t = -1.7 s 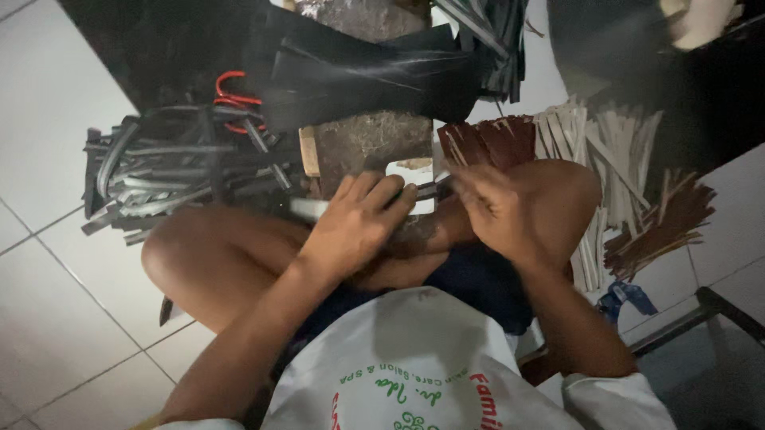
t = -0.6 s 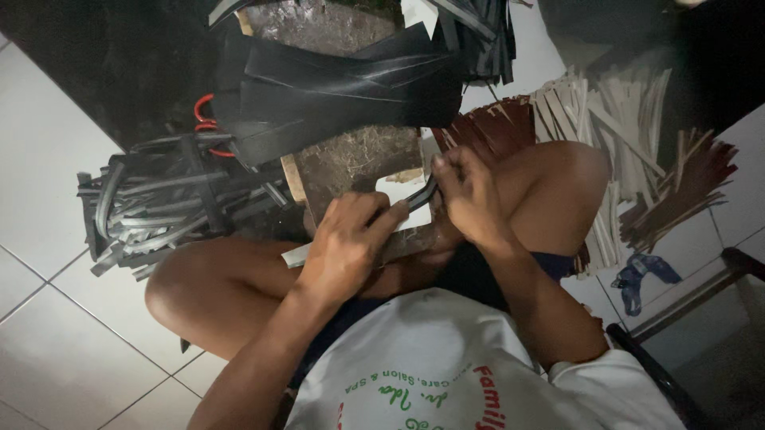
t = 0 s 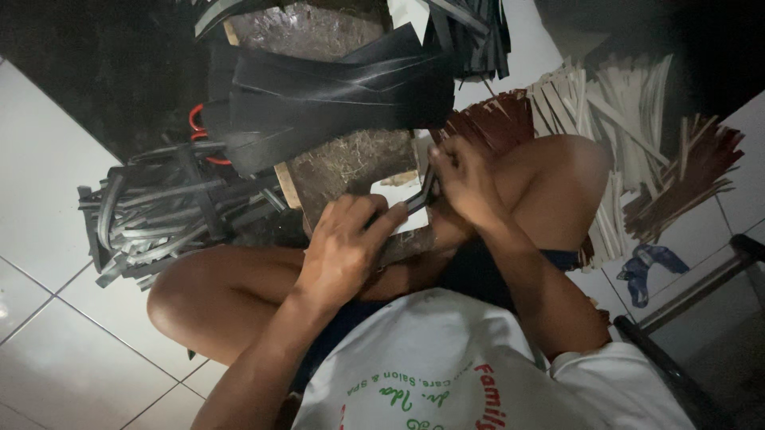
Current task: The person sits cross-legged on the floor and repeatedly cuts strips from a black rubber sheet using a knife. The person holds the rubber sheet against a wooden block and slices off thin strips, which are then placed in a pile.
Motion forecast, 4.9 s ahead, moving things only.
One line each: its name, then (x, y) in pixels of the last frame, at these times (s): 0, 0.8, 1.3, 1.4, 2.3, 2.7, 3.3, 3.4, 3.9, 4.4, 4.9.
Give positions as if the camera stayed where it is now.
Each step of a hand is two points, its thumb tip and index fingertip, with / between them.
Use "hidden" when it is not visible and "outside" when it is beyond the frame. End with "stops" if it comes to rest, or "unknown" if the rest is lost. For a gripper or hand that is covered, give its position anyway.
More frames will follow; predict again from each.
black rubber strip: (408, 207) (418, 202) (423, 198) (424, 198) (429, 176) (510, 149) hidden hidden hidden hidden hidden
black rubber strip: hidden hidden hidden hidden hidden hidden hidden hidden (362, 123) (379, 210) (371, 234)
left hand: (383, 233)/(401, 207) (385, 235)/(403, 206) (389, 226)/(408, 206) (392, 225)/(409, 206) (417, 225)/(430, 204) (438, 223)/(433, 200) (162, 15)/outside (249, 79)/(232, 38) (331, 154)/(352, 117) (401, 234)/(391, 208) (412, 239)/(412, 213)
right hand: (433, 150)/(432, 159) (433, 138)/(434, 139) (430, 136)/(432, 134) (431, 137)/(434, 135) (438, 120)/(440, 122) (600, 85)/(600, 85) outside (428, 98)/(441, 77) (426, 138)/(429, 117) (441, 218)/(438, 206) (445, 217)/(429, 202)

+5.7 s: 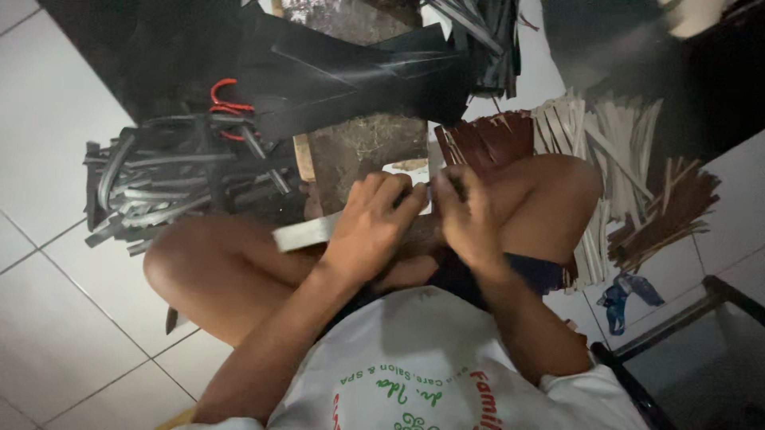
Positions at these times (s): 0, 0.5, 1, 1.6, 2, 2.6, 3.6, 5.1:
black rubber strip: (371, 213) (378, 210) (409, 200) (428, 190) (435, 180) (501, 147) (386, 199) (387, 201)
left hand: (409, 222)/(422, 189) (398, 225)/(407, 194) (390, 212)/(407, 189) (392, 214)/(411, 191) (399, 214)/(418, 190) (423, 213)/(431, 190) (408, 209)/(412, 184) (392, 208)/(408, 192)
right hand: (437, 181)/(436, 180) (438, 170)/(431, 174) (447, 155)/(444, 164) (451, 144)/(452, 153) (447, 133)/(455, 142) (614, 94)/(606, 108) (431, 191)/(426, 174) (434, 171)/(431, 177)

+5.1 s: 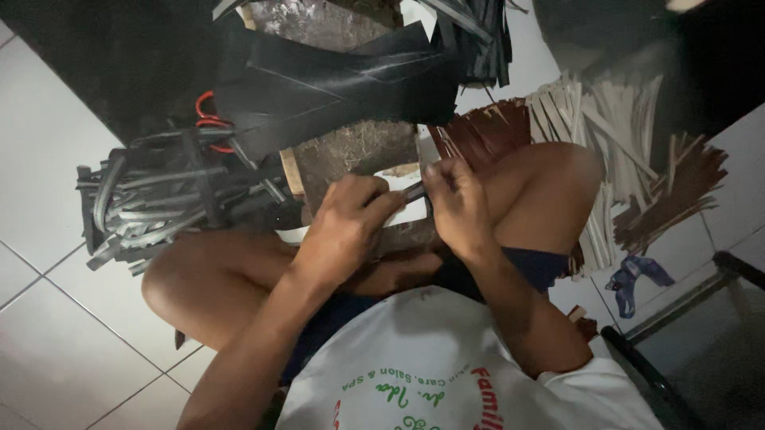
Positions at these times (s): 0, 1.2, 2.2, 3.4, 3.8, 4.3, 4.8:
black rubber strip: (382, 207) (412, 193) (421, 183) hidden hidden hidden hidden
black rubber strip: hidden hidden hidden hidden (376, 83) (366, 188) (363, 204)
left hand: (387, 215)/(402, 199) (382, 214)/(402, 194) (386, 211)/(407, 190) outside (348, 100)/(379, 60) (336, 226)/(341, 214) (399, 213)/(400, 188)
right hand: (428, 171)/(427, 177) (439, 145)/(438, 152) (437, 131)/(440, 130) outside (409, 110)/(416, 75) (426, 191)/(418, 182) (429, 196)/(421, 177)

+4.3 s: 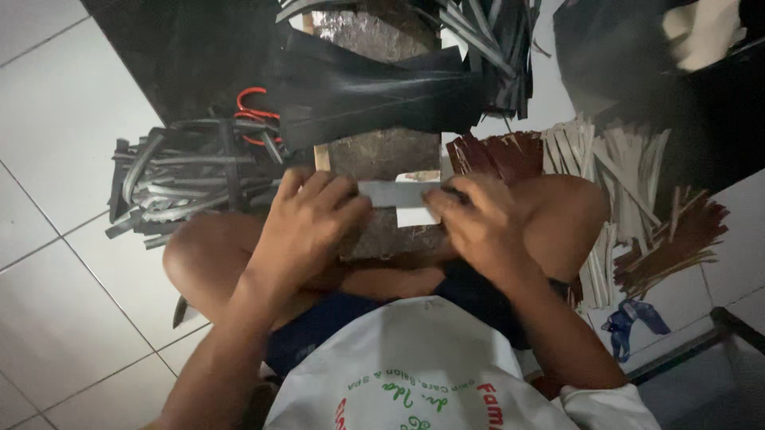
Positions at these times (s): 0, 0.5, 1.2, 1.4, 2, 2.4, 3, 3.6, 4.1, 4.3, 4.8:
black rubber strip: (385, 193) (379, 208) (384, 216) (385, 220) (410, 213) (436, 207) (450, 200) (458, 186) (477, 196) (429, 188) (388, 211)
left hand: (352, 225)/(358, 214) (412, 221)/(416, 198) (409, 228)/(422, 206) (422, 220)/(429, 202) (402, 222)/(422, 201) (405, 218)/(425, 198) (408, 221)/(429, 199) (417, 221)/(446, 196) (469, 204)/(482, 199) (434, 212)/(443, 171) (424, 222)/(433, 188)
right hand: (440, 205)/(433, 195) (441, 210)/(437, 191) (457, 201)/(454, 185) (447, 188)/(446, 190) (462, 171)/(455, 177) (471, 163)/(465, 170) (473, 147)/(474, 156) (488, 125)/(497, 132) (524, 377)/(541, 346) (447, 298)/(440, 279) (446, 207)/(445, 187)

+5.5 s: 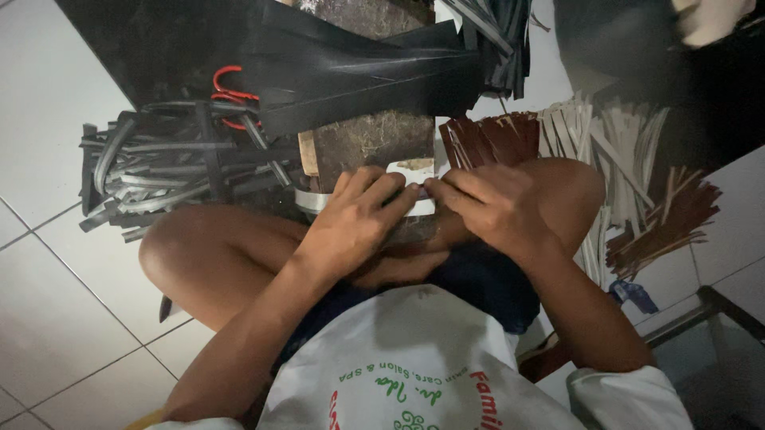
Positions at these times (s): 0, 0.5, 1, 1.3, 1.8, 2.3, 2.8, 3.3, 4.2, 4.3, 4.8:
black rubber strip: (373, 198) (380, 201) (391, 197) (400, 194) (424, 187) (434, 185) (439, 177) (448, 167) hidden hidden hidden
left hand: (394, 213)/(416, 185) (416, 208)/(435, 180) (390, 206)/(412, 184) (395, 201)/(414, 182) (394, 201)/(415, 180) (392, 201)/(417, 181) (394, 199)/(419, 178) (411, 204)/(439, 175) (281, 10)/outside (308, 55)/(296, 1) (335, 172)/(349, 146)
right hand: (442, 191)/(436, 186) (445, 169)/(441, 172) (448, 163)/(443, 171) (452, 155)/(446, 159) (458, 143)/(455, 149) (461, 135)/(463, 143) (460, 125)/(463, 135) (466, 114)/(473, 124) outside (491, 40)/(511, 7) (452, 148)/(445, 136)

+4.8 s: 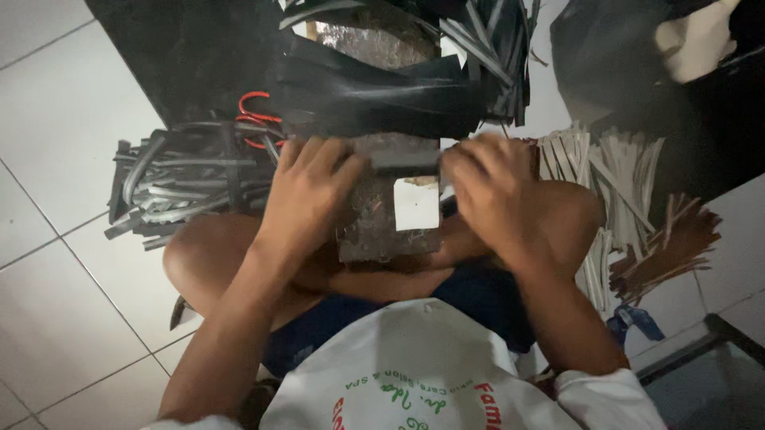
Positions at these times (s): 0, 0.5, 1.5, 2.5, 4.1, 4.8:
black rubber strip: (388, 155) (380, 212) (388, 222) (432, 209) (516, 170) (395, 214)
left hand: (346, 188)/(361, 164) (409, 225)/(417, 203) (418, 236)/(429, 204) (401, 223)/(421, 200) (434, 232)/(440, 210) (392, 231)/(398, 187)
right hand: (455, 170)/(449, 158) (442, 215)/(441, 194) (453, 195)/(449, 190) (462, 170)/(458, 182) (624, 127)/(621, 127) (442, 212)/(438, 192)

